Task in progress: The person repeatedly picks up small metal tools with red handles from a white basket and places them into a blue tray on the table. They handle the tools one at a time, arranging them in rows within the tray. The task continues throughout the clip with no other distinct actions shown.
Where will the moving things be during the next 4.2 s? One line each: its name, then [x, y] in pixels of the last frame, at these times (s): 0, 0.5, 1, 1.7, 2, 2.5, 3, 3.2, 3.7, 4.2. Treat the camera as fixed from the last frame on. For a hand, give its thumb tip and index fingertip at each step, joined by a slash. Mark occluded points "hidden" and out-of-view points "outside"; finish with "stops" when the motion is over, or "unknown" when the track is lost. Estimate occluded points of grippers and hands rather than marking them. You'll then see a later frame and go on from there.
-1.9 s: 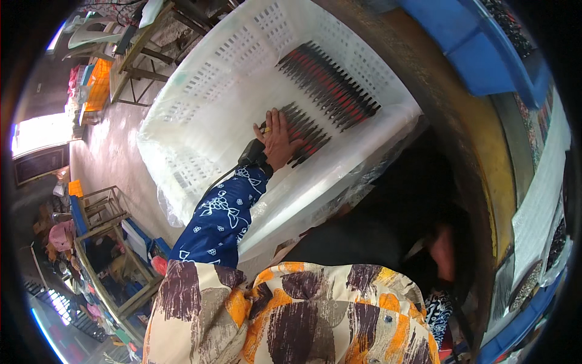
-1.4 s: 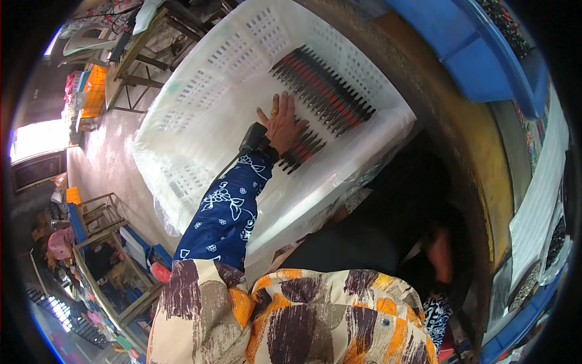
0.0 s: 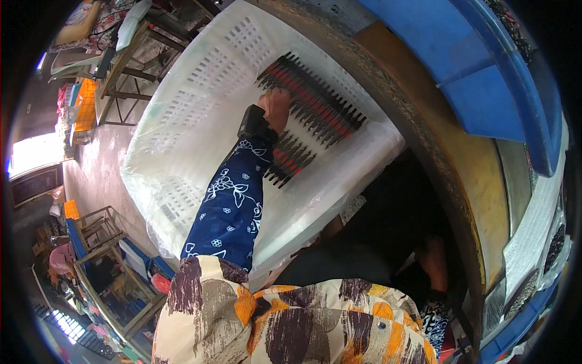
left hand: [283, 100]/[283, 98] [279, 103]/[283, 91] [279, 106]/[286, 87] [279, 103]/[277, 86] [273, 100]/[271, 93] [275, 97]/[275, 97] [275, 93]/[273, 94] [270, 89]/[270, 87] [268, 92]/[271, 87] [266, 97]/[268, 87]

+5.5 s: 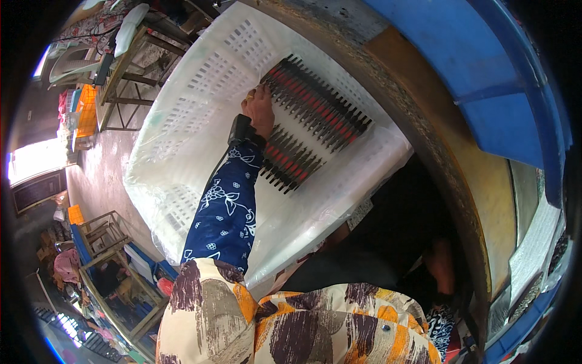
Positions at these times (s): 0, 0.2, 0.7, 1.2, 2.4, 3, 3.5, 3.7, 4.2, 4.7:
left hand: [266, 100]/[267, 86] [267, 99]/[267, 86] [263, 93]/[264, 90] [263, 95]/[264, 92] [270, 108]/[274, 90] [273, 104]/[277, 86] [278, 101]/[283, 84] [279, 100]/[283, 85] [271, 109]/[270, 98] [273, 110]/[271, 95]

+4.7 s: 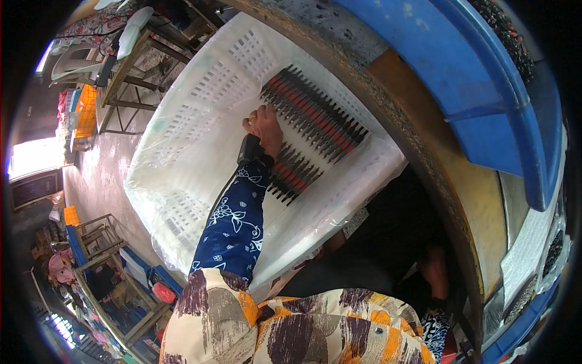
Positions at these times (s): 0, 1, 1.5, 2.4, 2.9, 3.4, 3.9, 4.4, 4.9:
left hand: [271, 119]/[270, 104] [292, 114]/[283, 97] [297, 115]/[282, 95] [311, 106]/[289, 86] [311, 107]/[291, 85] [316, 109]/[296, 85] [341, 145]/[351, 130] [350, 148]/[354, 134] [347, 149]/[353, 134]

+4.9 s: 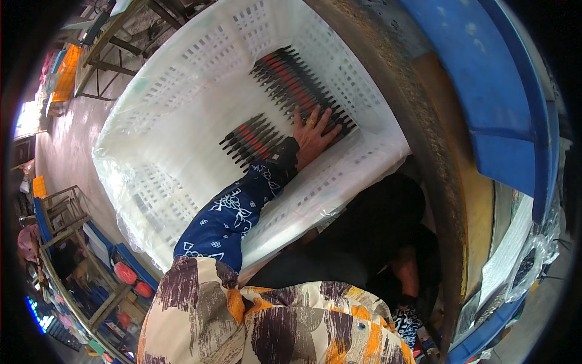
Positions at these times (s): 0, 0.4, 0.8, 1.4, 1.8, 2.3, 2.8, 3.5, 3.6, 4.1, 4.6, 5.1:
left hand: [331, 139]/[340, 125] [330, 139]/[339, 126] [333, 134]/[334, 112] [324, 132]/[325, 106] [319, 121]/[318, 95] [318, 116]/[317, 90] [313, 105]/[309, 80] [300, 94]/[294, 70] [301, 93]/[294, 69] [295, 86]/[280, 61] unknown
right hand: [390, 260]/[394, 250] [387, 257]/[393, 247] [387, 259]/[391, 251] [390, 256]/[392, 250] [389, 256]/[391, 252] [387, 254]/[392, 249] [387, 255]/[392, 246] [387, 257]/[391, 250] [386, 260]/[392, 249] [385, 263]/[392, 250] [383, 259]/[393, 246] [388, 243]/[392, 238]

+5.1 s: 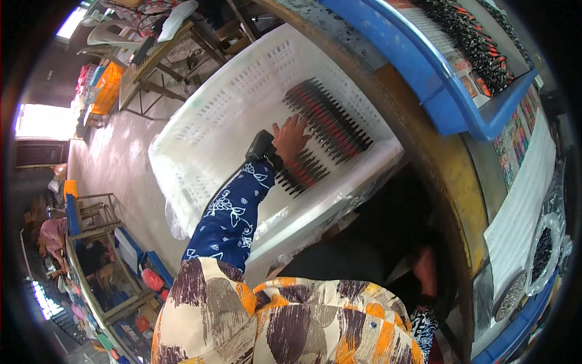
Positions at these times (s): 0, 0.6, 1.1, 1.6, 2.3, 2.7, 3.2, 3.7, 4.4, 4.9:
left hand: [307, 136]/[305, 117] [247, 95]/[248, 88] [254, 153]/[239, 136] [247, 150]/[236, 141] [243, 150]/[230, 142] [242, 148]/[227, 149] [235, 152]/[224, 149] [238, 151]/[225, 147] [237, 161]/[229, 153] [251, 222]/[244, 214]
right hand: [410, 254]/[414, 249] [409, 242]/[412, 233] [416, 250]/[418, 244] [419, 259]/[421, 249] [419, 264]/[422, 256] [420, 263]/[421, 255] [416, 267]/[421, 254] [418, 268]/[426, 256] [416, 264]/[422, 252] [418, 260]/[422, 251]

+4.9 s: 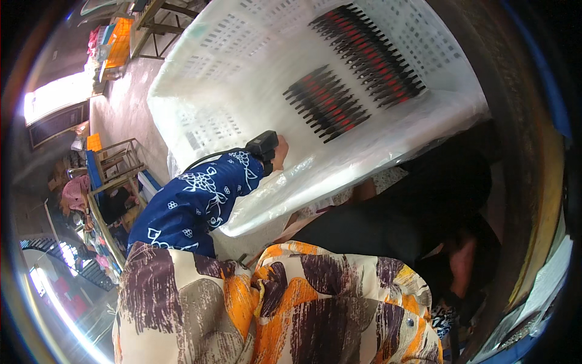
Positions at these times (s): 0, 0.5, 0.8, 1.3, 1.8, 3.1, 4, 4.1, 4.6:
black pen-shaped tool with red band: [305, 79] [305, 79] [305, 79] [305, 79] [305, 79] [306, 73] [294, 146] [292, 149] [292, 151]
left hand: [276, 163]/[269, 154] [270, 142]/[266, 140] [275, 117]/[268, 111] [270, 87]/[268, 89] [267, 93]/[269, 97] [294, 81]/[290, 77] [306, 142]/[305, 136] [306, 147]/[305, 141] [304, 152]/[302, 144]

